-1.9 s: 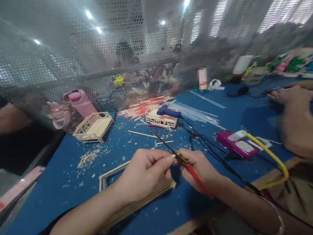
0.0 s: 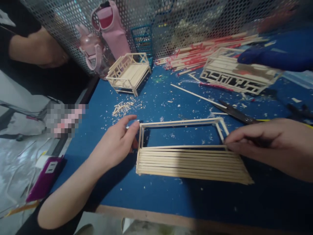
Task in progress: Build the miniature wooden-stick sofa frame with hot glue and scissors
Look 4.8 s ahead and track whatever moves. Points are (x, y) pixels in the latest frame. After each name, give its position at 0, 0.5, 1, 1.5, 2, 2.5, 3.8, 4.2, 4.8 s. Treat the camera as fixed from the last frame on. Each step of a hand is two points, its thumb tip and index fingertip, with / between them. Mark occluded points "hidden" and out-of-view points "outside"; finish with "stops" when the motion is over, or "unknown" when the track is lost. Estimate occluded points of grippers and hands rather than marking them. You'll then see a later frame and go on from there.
long unfinished wooden-stick sofa frame: (187, 151) (184, 151) (187, 152) (180, 151) (177, 149) (184, 151) (187, 155) (177, 153) (176, 120)
thin wooden stick slat: hidden (183, 144) (184, 149) (180, 147) (180, 144) (184, 148) (185, 152) (177, 149) (180, 128)
left hand: (140, 124)/(138, 118) (126, 122)/(130, 114) (142, 137)/(141, 124) (145, 141)/(141, 123) (144, 135)/(137, 119) (144, 143)/(139, 122) (144, 144)/(143, 126) (143, 141)/(140, 126) (136, 130)/(122, 102)

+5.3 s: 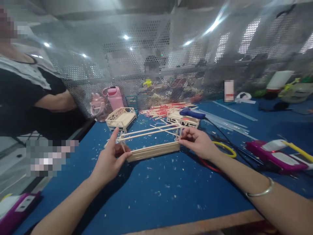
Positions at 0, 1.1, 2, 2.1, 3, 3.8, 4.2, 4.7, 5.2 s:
blue hot glue gun: (192, 114) (191, 111) (249, 146) (244, 146) (212, 150) (212, 154) (208, 152) (209, 153) (211, 153)
thin wooden stick slat: (153, 148) (153, 147) (153, 147) (154, 147) (154, 148) (151, 153) (152, 153) (154, 155) (154, 155)
left hand: (132, 151)/(117, 127) (130, 151)/(119, 131) (131, 151)/(119, 131) (132, 151)/(119, 130) (134, 152)/(122, 132) (132, 155)/(126, 144) (132, 154)/(127, 148) (135, 159)/(136, 161) (136, 159)/(139, 159)
right hand: (178, 141)/(184, 138) (190, 113)/(193, 111) (241, 150)/(243, 156) unknown

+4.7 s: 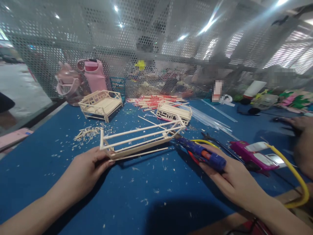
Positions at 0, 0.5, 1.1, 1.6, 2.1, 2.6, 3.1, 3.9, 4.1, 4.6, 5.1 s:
long unfinished wooden-stick sofa frame: (142, 140) (143, 139) (143, 139) (142, 139) (146, 139) (146, 134) (146, 135) stops
blue hot glue gun: (204, 154) (206, 155) (207, 153) (202, 152) (200, 158) (151, 151) (147, 152) (147, 153) (148, 153) (215, 138) (180, 105)
thin wooden stick slat: (141, 154) (141, 155) (141, 156) (140, 156) (143, 156) (141, 158) (140, 159) (141, 159) (141, 158) (140, 161) (140, 161)
left hand: (115, 159)/(117, 161) (117, 160)/(121, 159) (117, 160)/(121, 160) (117, 161)/(122, 160) (117, 162)/(122, 163) (116, 163)/(122, 163) (117, 163)/(122, 164) (118, 163)/(124, 163) (118, 162)/(124, 162) (114, 159)/(117, 165) (114, 156)/(116, 162)
right hand: (202, 162)/(195, 146) (203, 161)/(196, 146) (203, 160)/(196, 144) (200, 160)/(193, 144) (190, 166)/(182, 151) (159, 154)/(151, 174) (155, 153)/(154, 178) (152, 156)/(155, 178) (153, 157)/(155, 179) (200, 146)/(192, 136) (180, 108)/(178, 105)

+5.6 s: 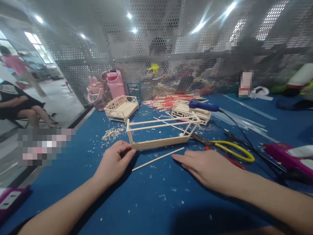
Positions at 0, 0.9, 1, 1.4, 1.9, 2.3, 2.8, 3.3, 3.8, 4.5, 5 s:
long unfinished wooden-stick sofa frame: (161, 133) (161, 129) (160, 129) (159, 131) (162, 132) (162, 132) (162, 132) (162, 133) (164, 135) (171, 125) (170, 119)
thin wooden stick slat: (158, 159) (154, 169) (161, 149) (160, 137) (160, 140) (160, 140) (160, 141) (160, 141) (161, 142) (175, 128) (171, 121)
left hand: (135, 149)/(136, 153) (135, 143)/(138, 142) (137, 144)/(139, 143) (138, 147)/(140, 147) (139, 149)/(142, 151) (138, 150)/(143, 151) (138, 150)/(143, 150) (139, 150)/(144, 149) (140, 152)/(145, 150) (155, 152)/(153, 152) (161, 131)/(159, 115)
right hand: (187, 162)/(176, 160) (181, 160)/(174, 164) (189, 150)/(178, 150) (186, 135)/(177, 135) (183, 137)/(173, 137) (181, 138)/(173, 138) (182, 137)/(174, 138) (180, 137)/(172, 138) (178, 138)/(170, 137) (186, 137)/(178, 136) (183, 120)/(174, 117)

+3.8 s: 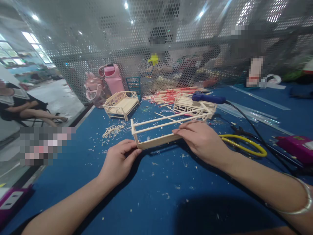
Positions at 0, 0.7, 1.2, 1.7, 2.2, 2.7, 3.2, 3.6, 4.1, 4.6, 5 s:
long unfinished wooden-stick sofa frame: (165, 130) (172, 119) (170, 112) (165, 128) (167, 128) (176, 121) (175, 138) (177, 136) (177, 135) (172, 148) (172, 149)
thin wooden stick slat: (162, 138) (176, 123) (169, 115) (163, 130) (165, 131) (171, 119) (173, 135) (175, 134) (175, 133) (169, 146) (170, 147)
left hand: (140, 149)/(146, 146) (155, 149)/(154, 149) (160, 126)/(157, 107) (171, 104)/(176, 102) (178, 101)/(182, 103) (169, 110)/(175, 107) (177, 152)/(185, 140) (181, 151)/(190, 140) (184, 156)/(191, 142) (177, 131)/(181, 127) (175, 131)/(181, 130)
right hand: (180, 133)/(172, 132) (189, 132)/(180, 131) (185, 112)/(175, 110) (175, 128)/(167, 121) (175, 130)/(164, 120) (186, 114)/(179, 112) (181, 123)/(179, 123) (182, 128)/(182, 121) (180, 130)/(181, 124) (181, 132)/(175, 121) (180, 131)/(175, 121)

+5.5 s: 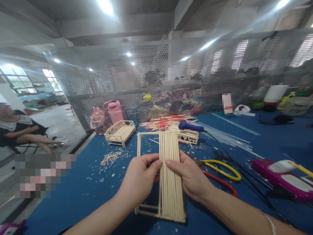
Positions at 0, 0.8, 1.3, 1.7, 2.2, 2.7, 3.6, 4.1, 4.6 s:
long unfinished wooden-stick sofa frame: (161, 175) (168, 167) (168, 167) (162, 175) (162, 175) (162, 177) (154, 171) (156, 182) (157, 179)
thin wooden stick slat: (160, 174) (167, 164) (166, 165) (161, 173) (161, 173) (162, 175) (154, 167) (157, 178) (156, 175)
left hand: (164, 161)/(171, 158) (170, 180)/(172, 163) (170, 179)/(172, 166) (166, 167)/(171, 165) (165, 166)/(163, 171) (165, 166)/(164, 173) (158, 171)/(156, 172) (159, 174)/(158, 179) (188, 214)/(168, 170)
right hand: (164, 161)/(164, 152) (171, 156)/(173, 152) (169, 157)/(172, 151) (165, 159)/(165, 150) (165, 160)/(165, 151) (165, 160)/(166, 152) (155, 177)/(159, 204) outside/(207, 234) (180, 152)/(179, 159)

